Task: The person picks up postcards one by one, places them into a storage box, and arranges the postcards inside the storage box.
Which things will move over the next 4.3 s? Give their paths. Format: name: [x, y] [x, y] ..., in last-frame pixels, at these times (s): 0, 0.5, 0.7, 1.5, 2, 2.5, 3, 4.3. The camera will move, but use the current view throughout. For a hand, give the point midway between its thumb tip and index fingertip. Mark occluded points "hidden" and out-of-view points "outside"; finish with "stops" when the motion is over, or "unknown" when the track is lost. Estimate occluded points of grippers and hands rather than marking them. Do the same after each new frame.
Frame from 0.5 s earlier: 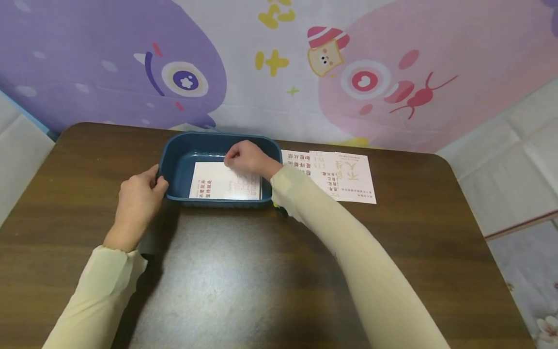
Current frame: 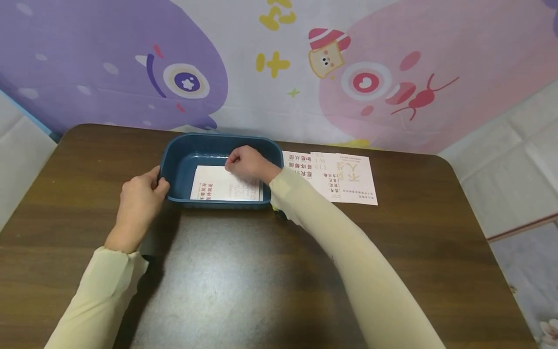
right hand: [227, 168] [229, 169] [230, 169] [231, 164] [246, 153] [267, 144] [291, 141] [361, 175]

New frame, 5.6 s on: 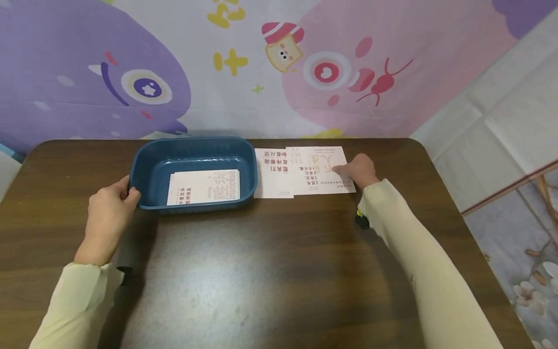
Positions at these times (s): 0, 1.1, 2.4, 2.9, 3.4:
white postcard with large gold characters: [330, 169] [341, 159] [320, 159] [308, 155] [299, 153]
right hand: [336, 171] [349, 150] [312, 142] [301, 140] [296, 137]

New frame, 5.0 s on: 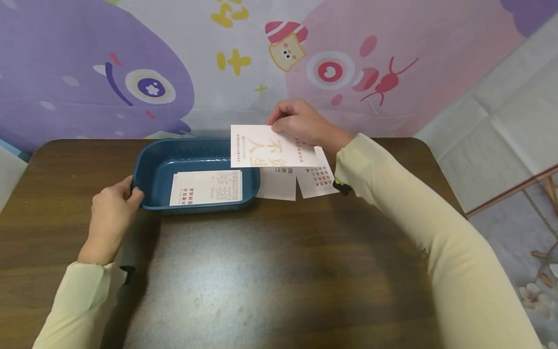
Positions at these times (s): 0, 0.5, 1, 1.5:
white postcard with large gold characters: [273, 146] [265, 147] [256, 148] [247, 147]
right hand: [269, 129] [262, 130] [253, 130] [246, 130]

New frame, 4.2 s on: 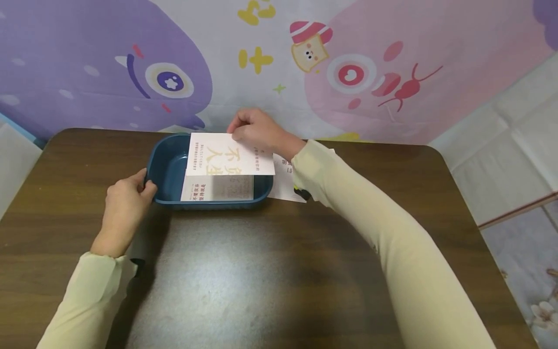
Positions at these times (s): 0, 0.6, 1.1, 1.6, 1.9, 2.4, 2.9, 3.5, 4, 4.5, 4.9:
white postcard with large gold characters: [230, 154] [226, 160] [222, 163] [220, 167] [219, 170] [219, 172] [219, 177] [218, 181] stops
right hand: [232, 136] [228, 141] [225, 145] [223, 149] [222, 152] [222, 154] [221, 159] [221, 162] [219, 166] stops

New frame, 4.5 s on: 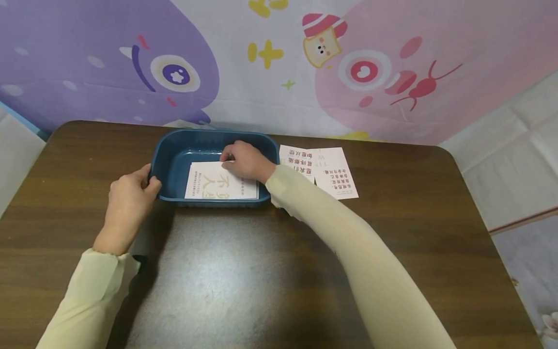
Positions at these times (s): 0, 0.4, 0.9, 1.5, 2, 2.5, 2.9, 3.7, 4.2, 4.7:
white postcard with red text and gold letters: [333, 173] [333, 173] [333, 173] [333, 173] [333, 173] [333, 173] [333, 173] [333, 173] [367, 182] [360, 181]
right hand: [223, 163] [223, 163] [230, 156] [253, 145] [283, 141] [310, 148] [331, 159] [341, 169] stops

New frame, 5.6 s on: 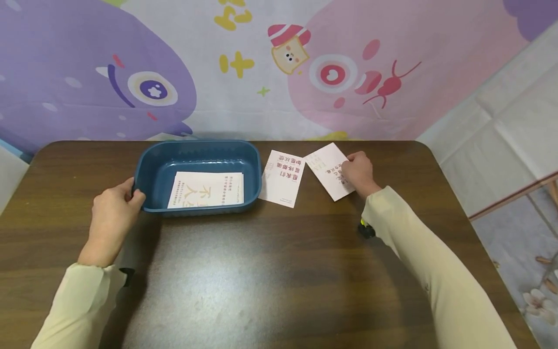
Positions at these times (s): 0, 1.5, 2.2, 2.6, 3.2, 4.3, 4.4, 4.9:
white postcard with red text and gold letters: [333, 172] [325, 161] [309, 155] [300, 154] [284, 154] [264, 153] [263, 153] [256, 153]
right hand: [344, 162] [318, 144] [301, 139] [294, 138] [279, 138] [261, 138] [260, 138] [254, 138]

